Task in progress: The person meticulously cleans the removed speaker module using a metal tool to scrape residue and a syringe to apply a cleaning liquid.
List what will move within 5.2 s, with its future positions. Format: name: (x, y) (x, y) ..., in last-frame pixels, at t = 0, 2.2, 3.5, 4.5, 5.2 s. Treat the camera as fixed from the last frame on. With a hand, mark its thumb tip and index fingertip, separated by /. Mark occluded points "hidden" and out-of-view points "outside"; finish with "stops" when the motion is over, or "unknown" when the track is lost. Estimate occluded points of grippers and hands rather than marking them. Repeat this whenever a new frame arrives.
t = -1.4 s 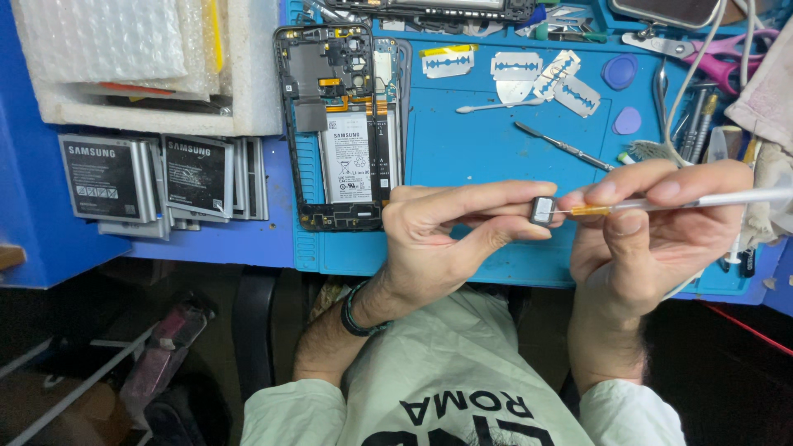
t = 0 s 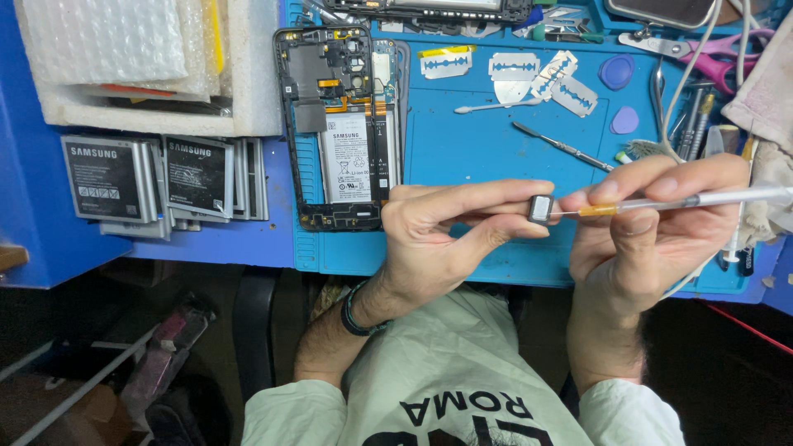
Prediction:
slim syringe with orange needle hub: (693, 201) hidden (673, 235) stops
left hand: (536, 223)/(538, 186) (530, 231)/(537, 196) (525, 232)/(525, 197) stops
right hand: (637, 208)/(661, 189) outside (622, 236)/(644, 215) stops

